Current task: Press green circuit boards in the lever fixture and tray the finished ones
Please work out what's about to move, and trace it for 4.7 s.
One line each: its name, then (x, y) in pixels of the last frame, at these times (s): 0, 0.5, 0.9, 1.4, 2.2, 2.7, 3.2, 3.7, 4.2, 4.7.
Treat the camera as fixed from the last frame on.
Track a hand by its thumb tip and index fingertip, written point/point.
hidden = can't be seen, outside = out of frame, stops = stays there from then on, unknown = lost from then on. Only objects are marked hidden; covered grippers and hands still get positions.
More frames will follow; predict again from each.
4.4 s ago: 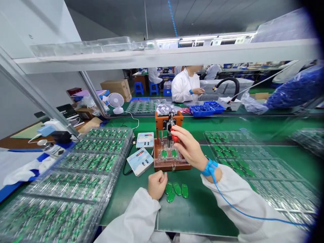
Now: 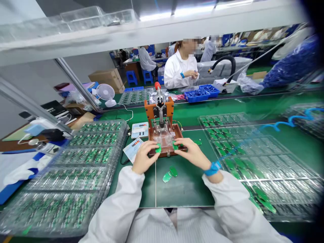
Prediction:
red-handled fixture lever: (157, 86) (157, 86) (157, 86) (157, 86) (159, 108) (161, 119) stops
green circuit board: (158, 150) (159, 143) stops
green circuit board: (175, 146) (169, 142) stops
left hand: (159, 153)/(159, 149) (159, 144)/(160, 143) (159, 145)/(160, 142) (168, 163)/(171, 155) (168, 164)/(173, 162) (168, 165)/(173, 162) (149, 145)/(150, 143) (142, 152)/(144, 136) (139, 153)/(141, 134) (139, 154)/(140, 134)
right hand: (175, 151)/(174, 145) (168, 144)/(167, 139) (168, 144)/(167, 140) (179, 117)/(176, 112) (163, 111)/(152, 103) (165, 131)/(157, 123) stops

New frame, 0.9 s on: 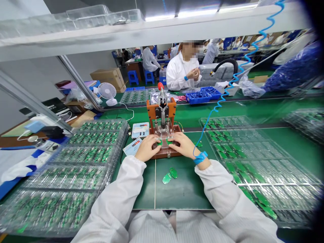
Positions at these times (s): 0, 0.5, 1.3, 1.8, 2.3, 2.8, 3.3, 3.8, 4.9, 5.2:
red-handled fixture lever: (160, 86) (160, 86) (163, 109) (164, 120) stops
left hand: (160, 145)/(160, 143) (168, 164)/(172, 156) (168, 166)/(173, 163) (169, 166)/(173, 163) (150, 146)/(151, 144) (142, 152)/(145, 136) (139, 153)/(141, 134) (139, 155)/(141, 134) (167, 161)/(169, 161) (168, 161)/(169, 162)
right hand: (169, 145)/(168, 141) (181, 118)/(178, 113) (167, 112)/(156, 104) (167, 132)/(159, 124) (167, 131)/(161, 124) (167, 131)/(161, 124) (167, 132)/(162, 124) (166, 132)/(161, 124) stops

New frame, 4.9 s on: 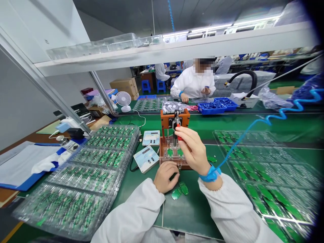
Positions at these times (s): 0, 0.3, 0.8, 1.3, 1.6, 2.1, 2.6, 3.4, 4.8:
red-handled fixture lever: (179, 132) (179, 131) (180, 131) (179, 132) (179, 132) (180, 131) (179, 132) (180, 132) (176, 97)
left hand: (178, 173)/(180, 174) (178, 173)/(180, 174) (178, 174)/(180, 174) (179, 174)/(181, 175) (179, 174)/(180, 175) (179, 174)/(180, 175) (179, 174)/(180, 175) (179, 174)/(179, 175) (168, 152)/(168, 149)
right hand: (181, 141)/(174, 132) (180, 141)/(174, 134) (179, 142)/(175, 133) (179, 142)/(174, 133) (179, 142)/(175, 133) (179, 142)/(175, 133) (179, 142)/(175, 133) (182, 138)/(177, 128) (181, 151)/(180, 147)

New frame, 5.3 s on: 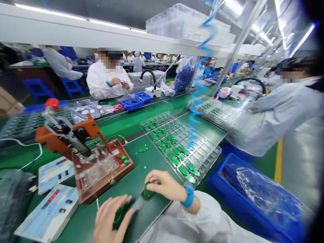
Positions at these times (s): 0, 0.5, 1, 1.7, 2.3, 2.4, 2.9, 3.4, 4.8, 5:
red-handled fixture lever: (52, 105) (52, 105) (52, 105) (52, 105) (52, 105) (52, 105) (52, 105) (52, 105) (69, 154) (71, 156)
green circuit board: (147, 191) (201, 164) (194, 155) hidden hidden hidden hidden hidden hidden hidden
green circuit board: (147, 192) (201, 166) (197, 166) hidden hidden hidden hidden hidden hidden hidden
green circuit board: (118, 216) (118, 216) (118, 216) (118, 216) (94, 201) (91, 186) (93, 179) (90, 180) stops
green circuit board: (125, 200) (125, 200) (125, 200) (126, 201) (117, 178) (113, 170) (109, 169) (106, 170) stops
right hand: (145, 184)/(146, 182) (200, 161)/(200, 161) (193, 158)/(192, 155) (130, 207)/(121, 203) (119, 184)/(113, 180) (113, 174)/(108, 171) (110, 171)/(105, 169) (117, 142)/(109, 143) (78, 169)/(48, 169) (76, 171)/(50, 167)

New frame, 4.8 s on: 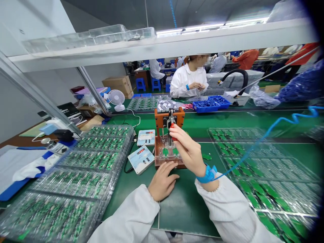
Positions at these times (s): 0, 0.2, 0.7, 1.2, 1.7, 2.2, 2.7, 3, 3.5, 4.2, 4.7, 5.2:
bunch of green circuit boards: hidden hidden hidden hidden hidden hidden hidden hidden (110, 163) (96, 158) (101, 163) (103, 160)
left hand: (174, 179)/(179, 178) (175, 181)/(180, 178) (147, 159)/(149, 142) unknown

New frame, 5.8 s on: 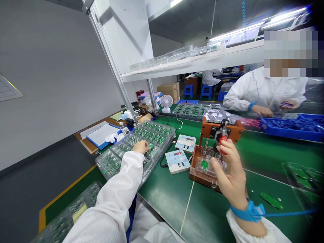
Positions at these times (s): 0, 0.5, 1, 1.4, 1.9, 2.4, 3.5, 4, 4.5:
bunch of green circuit boards: (148, 147) (149, 145) (141, 143) (142, 143) (142, 144) (142, 145) (198, 197) (203, 204) (208, 205)
left hand: (149, 149)/(148, 147) (148, 147)/(148, 143) (143, 144)/(142, 143) (145, 143)/(142, 144) (144, 144)/(142, 145) (144, 144)/(145, 141) (201, 197)/(205, 198) (209, 212)/(209, 202) (196, 190)/(182, 197)
right hand: (212, 159)/(217, 147) (212, 160)/(217, 148) (212, 160)/(217, 147) (212, 160)/(217, 147) (212, 160)/(217, 147) (213, 161)/(221, 145) (222, 211)/(213, 204) (219, 227)/(204, 207) (232, 185)/(229, 170)

